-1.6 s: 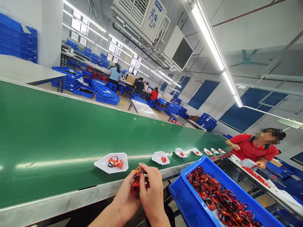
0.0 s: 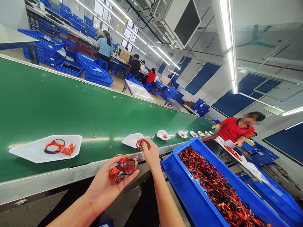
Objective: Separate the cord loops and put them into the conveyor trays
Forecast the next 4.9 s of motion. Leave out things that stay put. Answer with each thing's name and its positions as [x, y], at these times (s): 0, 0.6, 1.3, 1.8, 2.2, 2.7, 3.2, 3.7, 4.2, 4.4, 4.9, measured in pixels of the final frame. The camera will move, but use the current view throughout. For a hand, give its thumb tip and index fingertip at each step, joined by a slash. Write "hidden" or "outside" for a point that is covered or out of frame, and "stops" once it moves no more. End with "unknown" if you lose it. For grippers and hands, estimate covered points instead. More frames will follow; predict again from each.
bunch of red and black cord loops: [122, 170] [120, 174] [120, 174] [118, 172] [116, 170] [121, 170] [125, 170] [125, 171] [128, 177] [129, 177] [126, 170]
red and black cord loop: [141, 144] [10, 149] stops
red and black cord loop: hidden [137, 166] [141, 164] [149, 163] [145, 137] [109, 139] stops
red and black cord loop: hidden hidden hidden hidden hidden hidden [143, 167] [144, 171] [141, 169] [141, 169] [150, 138]
left hand: [123, 158]/[124, 156] [126, 161]/[130, 157] [126, 160]/[130, 156] [123, 159]/[127, 156] [120, 157]/[126, 154] [124, 159]/[129, 156] [129, 163]/[130, 159] [135, 167]/[135, 168] [135, 168]/[136, 171] [135, 168]/[138, 173] [127, 159]/[134, 162]
right hand: [144, 143]/[141, 140] [142, 164]/[139, 168] [143, 171]/[141, 168] [148, 167]/[147, 169] [149, 140]/[149, 139] [126, 178]/[123, 172] [141, 168]/[139, 170] [141, 172]/[139, 172] [147, 174]/[143, 176] [147, 175]/[142, 177] [152, 140]/[152, 138]

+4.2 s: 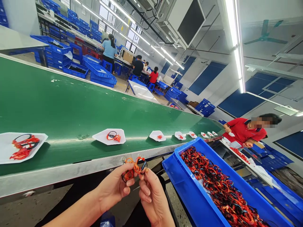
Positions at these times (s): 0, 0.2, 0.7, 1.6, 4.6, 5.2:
bunch of red and black cord loops: [128, 173] [129, 174] [126, 166] [140, 168] hidden hidden
red and black cord loop: [141, 166] [141, 166] [151, 136] [140, 137] hidden hidden
left hand: [135, 165]/[137, 167] [135, 165]/[138, 169] [128, 156]/[134, 159] [128, 156]/[134, 157] unknown
right hand: [146, 171]/[143, 173] [147, 172]/[141, 173] [153, 138]/[152, 137] [145, 168]/[141, 174] [128, 177]/[134, 164] [128, 176]/[135, 168]

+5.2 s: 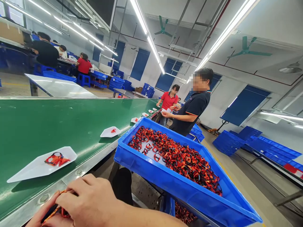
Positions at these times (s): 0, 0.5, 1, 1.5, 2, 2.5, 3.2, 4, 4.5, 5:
bunch of red and black cord loops: [59, 211] [58, 212] [52, 215] [36, 221] [37, 223] [36, 225] outside outside outside outside
red and black cord loop: hidden hidden hidden hidden [65, 178] [72, 181] [54, 178] outside stops
red and black cord loop: hidden hidden hidden hidden hidden hidden hidden hidden [39, 205] [46, 190]
right hand: [45, 226]/[63, 204] [45, 220]/[53, 203] [47, 210]/[48, 198] [56, 194]/[44, 190] [67, 188]/[67, 176] [80, 180]/[82, 167] [59, 176]/[56, 166] outside [56, 197]/[52, 200] unknown

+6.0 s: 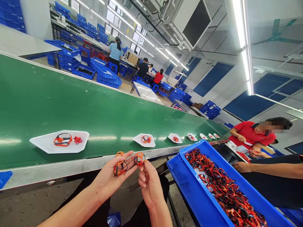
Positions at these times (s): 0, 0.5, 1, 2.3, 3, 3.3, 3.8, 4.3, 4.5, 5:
bunch of red and black cord loops: [120, 168] [120, 168] [119, 167] [132, 184] [135, 191] [136, 192] [137, 192] stops
red and black cord loop: [140, 158] [142, 158] [157, 145] [151, 143] stops
red and black cord loop: hidden hidden hidden [154, 175] [150, 179] [152, 182] [159, 183] [157, 179] [156, 178] [149, 180]
left hand: [127, 158]/[132, 152] [127, 158]/[131, 152] [128, 158]/[129, 153] [143, 170]/[145, 173] [144, 178]/[146, 184] [145, 177]/[147, 185] [147, 180]/[146, 191] [148, 181]/[147, 191] [147, 182]/[147, 190] [148, 181]/[148, 186]
right hand: [146, 161]/[142, 164] [147, 162]/[143, 160] [160, 147]/[158, 149] [155, 175]/[149, 178] [156, 182]/[151, 186] [156, 184]/[150, 190] [159, 183]/[151, 190] [162, 185]/[157, 190] [163, 186]/[157, 187] [150, 194]/[141, 184]

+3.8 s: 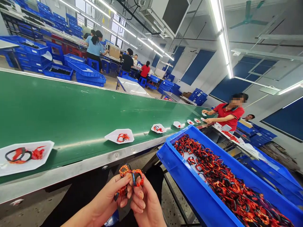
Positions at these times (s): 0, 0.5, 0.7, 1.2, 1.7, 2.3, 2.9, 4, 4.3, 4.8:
bunch of red and black cord loops: [122, 190] [125, 191] [125, 191] [124, 192] [123, 192] [121, 192] [121, 186] [114, 174] [115, 172] [117, 175]
red and black cord loop: [137, 178] [135, 174] [135, 173] [127, 177] [123, 173] [120, 178] [134, 179] [145, 131] stops
left hand: [132, 175]/[132, 187] [134, 176]/[134, 187] [133, 177]/[134, 186] [134, 176]/[135, 181] [130, 175]/[131, 181] [131, 176]/[130, 185] [128, 170]/[132, 179] [118, 161]/[125, 160] [113, 157]/[124, 158] [116, 161]/[127, 162]
right hand: [144, 176]/[137, 185] [147, 177]/[143, 183] [148, 178]/[142, 181] [134, 189]/[126, 181] [104, 210]/[120, 178] [120, 199]/[120, 184] [139, 184]/[133, 185] [147, 140]/[148, 136] [126, 178]/[125, 173] [116, 186]/[113, 186]

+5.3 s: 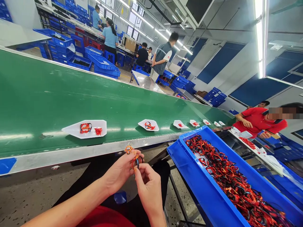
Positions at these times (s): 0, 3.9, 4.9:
bunch of red and black cord loops: hidden [210, 143] [137, 139]
left hand: [136, 154]/[141, 154] [163, 156]/[167, 159] [133, 133]/[137, 130]
right hand: [136, 169]/[133, 171] [210, 143]/[206, 134] [146, 137]/[146, 125]

